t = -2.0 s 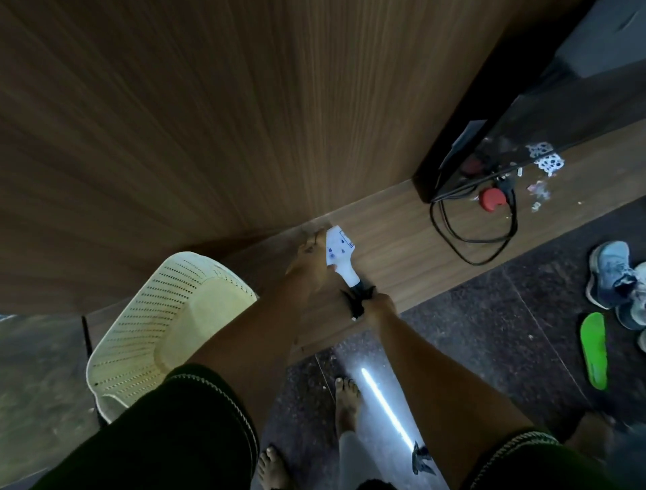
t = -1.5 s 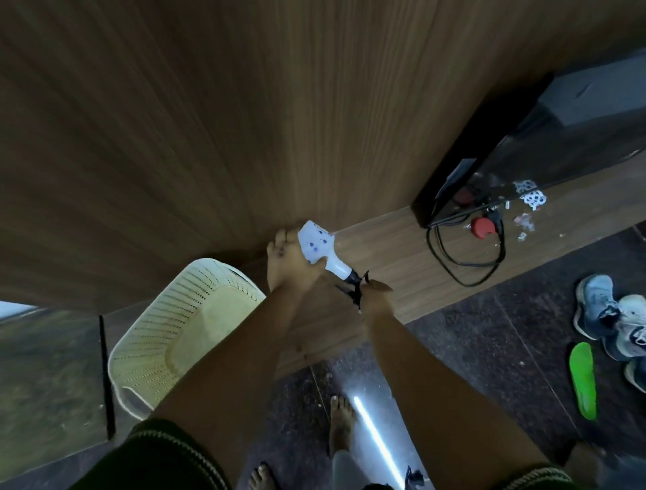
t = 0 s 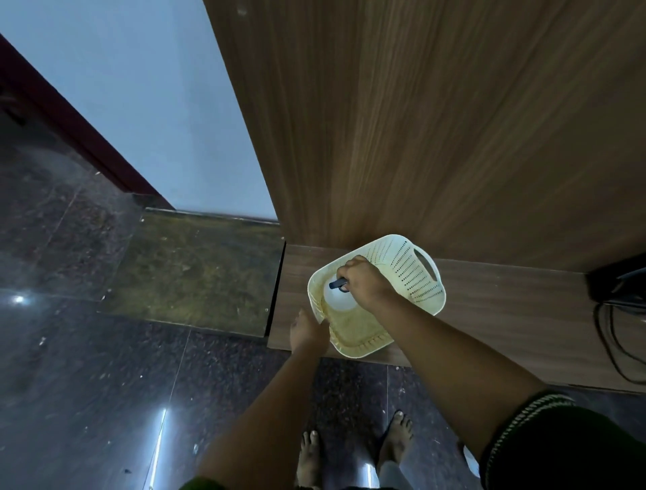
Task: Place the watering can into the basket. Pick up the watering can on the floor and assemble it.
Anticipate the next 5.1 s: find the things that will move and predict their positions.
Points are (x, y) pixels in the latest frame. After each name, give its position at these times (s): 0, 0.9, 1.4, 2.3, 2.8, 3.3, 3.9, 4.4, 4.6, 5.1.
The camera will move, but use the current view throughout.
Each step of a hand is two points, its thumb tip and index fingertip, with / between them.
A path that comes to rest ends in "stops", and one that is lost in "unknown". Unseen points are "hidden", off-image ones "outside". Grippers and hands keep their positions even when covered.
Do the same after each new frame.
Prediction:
white spray bottle with black trigger: (340, 294) (342, 279) stops
left hand: (325, 319)/(307, 316) (319, 319)/(316, 316) (310, 285)/(310, 283) (316, 281)/(309, 274) (333, 315)/(303, 282) (314, 406)/(285, 367) outside outside outside outside
right hand: (344, 283)/(340, 276) (421, 267)/(431, 245) (445, 293)/(436, 287) (439, 301)/(444, 287) (438, 341)/(457, 328) (411, 410)/(424, 389) outside/(297, 485) outside outside outside

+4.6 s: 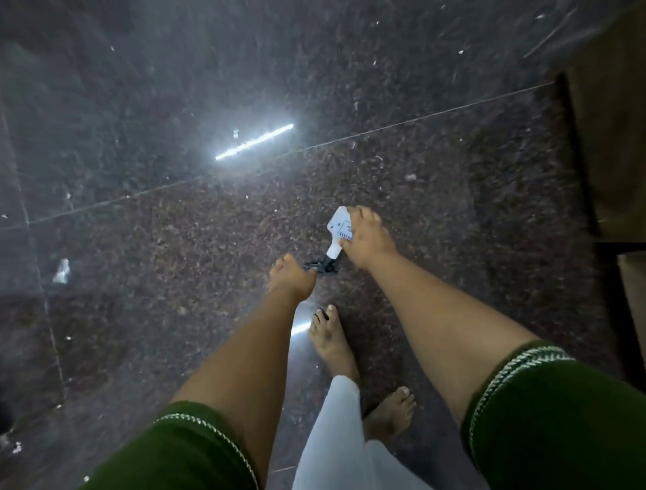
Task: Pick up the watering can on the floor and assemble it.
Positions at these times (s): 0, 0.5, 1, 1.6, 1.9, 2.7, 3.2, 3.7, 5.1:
white spray bottle with black trigger: (339, 230) (338, 234) (440, 129) hidden hidden hidden hidden hidden hidden
left hand: (315, 268)/(285, 258) (338, 245)/(327, 237) (408, 87)/(335, 63) unknown
right hand: (341, 240)/(350, 209) (354, 237)/(336, 212) (423, 175)/(474, 119) unknown

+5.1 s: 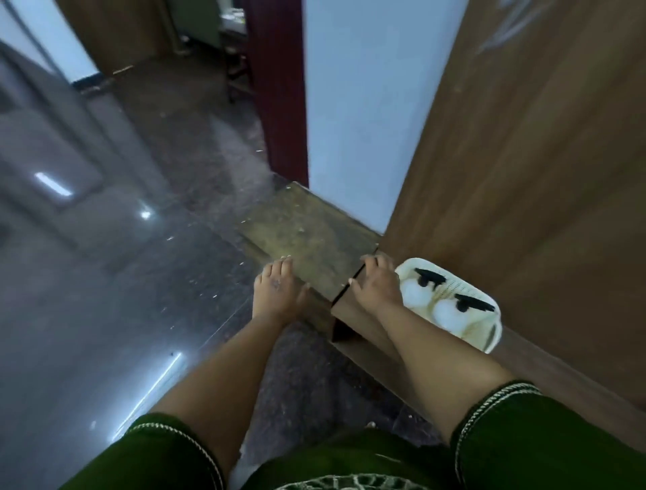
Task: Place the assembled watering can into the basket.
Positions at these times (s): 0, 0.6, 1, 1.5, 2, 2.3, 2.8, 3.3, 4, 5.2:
white spray bottle with black trigger: hidden hidden outside outside outside outside outside outside outside (315, 300)
left hand: (307, 286)/(288, 260) outside outside outside outside outside outside outside outside (305, 294)/(301, 296)
right hand: (351, 279)/(363, 261) outside outside outside outside outside outside outside outside (320, 289)/(331, 275)

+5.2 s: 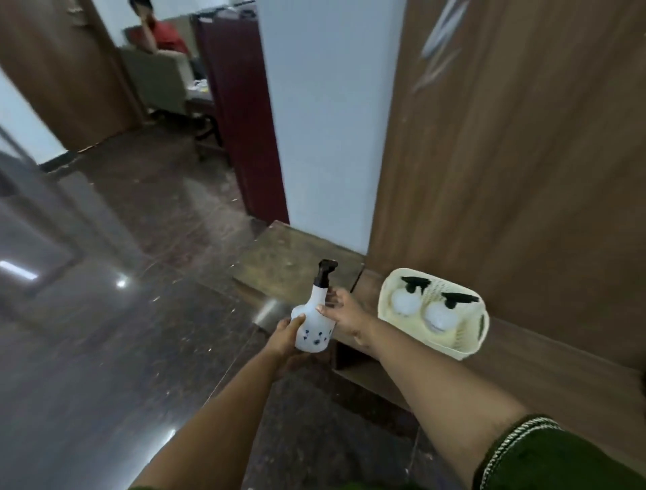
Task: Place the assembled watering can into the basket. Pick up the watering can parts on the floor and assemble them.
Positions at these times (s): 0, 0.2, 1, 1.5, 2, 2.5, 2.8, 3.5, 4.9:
white spray bottle with black trigger: (407, 298) (407, 298) (407, 298) (407, 298) (407, 298) (407, 298) (407, 298) (413, 299) (419, 293)
white spray bottle with black trigger: (315, 321) (355, 309) (410, 300) (419, 293) (406, 306) (401, 319) (401, 322) (409, 315) (407, 319)
left hand: (305, 316)/(300, 321) (342, 295)/(349, 313) (432, 278)/(433, 279) (432, 279)/(437, 280) (413, 294)/(414, 290) (410, 305)/(411, 302) (410, 308)/(411, 306) (421, 278)/(422, 267) (419, 274)/(423, 264)
right hand: (318, 308)/(325, 295) (360, 288)/(365, 283) (433, 278)/(436, 281) (420, 282)/(432, 283) (406, 295)/(415, 293) (410, 310)/(411, 310) (409, 315)/(412, 314) (415, 313)/(417, 306) (411, 298)/(430, 289)

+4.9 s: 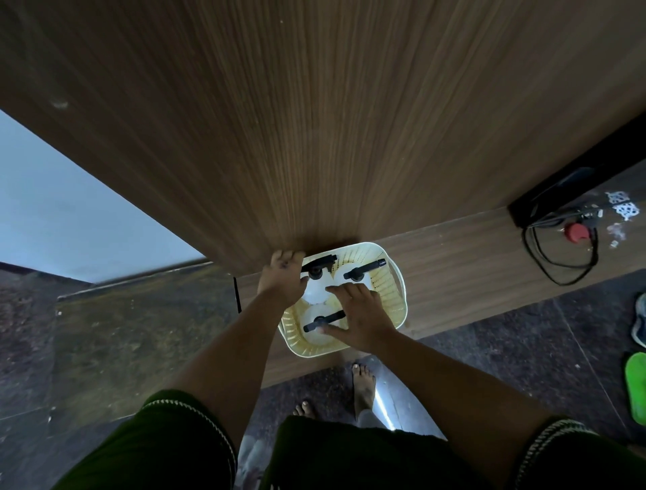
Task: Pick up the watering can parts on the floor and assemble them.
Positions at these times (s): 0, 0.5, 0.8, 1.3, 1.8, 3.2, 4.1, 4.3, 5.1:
white spray bottle body: (473, 386) (473, 386) (473, 386) (473, 386) (473, 386) (461, 385) (445, 382) (442, 381) (456, 409)
black spray head with tube: hidden hidden hidden (493, 482) (493, 482) (514, 448) (489, 452) (490, 454) (501, 441)
left hand: (306, 275)/(301, 253) (337, 315)/(324, 285) (394, 374)/(391, 343) outside/(471, 444) (451, 432)/(444, 402) (460, 403)/(461, 377) (443, 399)/(444, 374) (440, 396)/(441, 371) (447, 422)/(464, 397)
right hand: (319, 328)/(330, 288) (374, 336)/(395, 315) (438, 395)/(462, 383) outside (476, 481)/(489, 475) (525, 445)/(518, 443) (494, 445)/(487, 444) (496, 446)/(488, 444) (489, 435)/(490, 429)

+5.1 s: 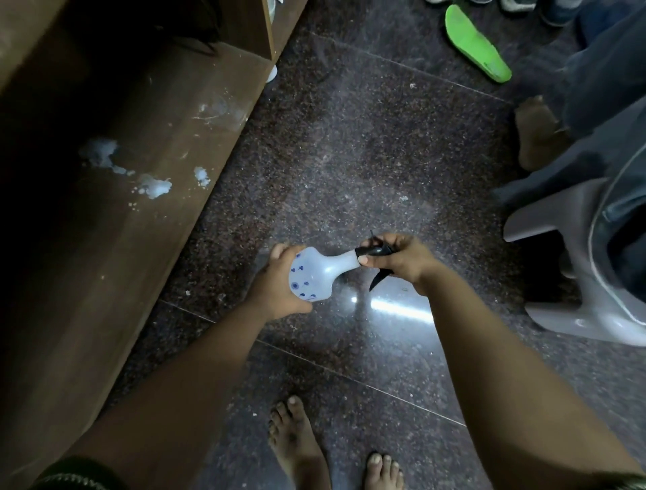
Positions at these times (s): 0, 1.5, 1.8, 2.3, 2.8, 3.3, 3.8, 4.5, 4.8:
white spray bottle body: (316, 274) (332, 227) (337, 203) (310, 194) (302, 189) (275, 228) (178, 259) hidden hidden
black spray head with tube: (378, 256) (408, 15) outside outside outside outside outside hidden hidden
left hand: (311, 309)/(303, 250) (374, 320)/(311, 233) (380, 291)/(310, 214) (370, 271)/(283, 209) (327, 283)/(345, 252) (357, 281)/(282, 228) (227, 219)/(208, 241) unknown
right hand: (363, 263)/(364, 253) (390, 101)/(415, 56) (336, 30)/(404, 91) (312, 17)/(334, 99) outside/(271, 24) (293, 41)/(274, 111) (137, 32)/(247, 47) unknown

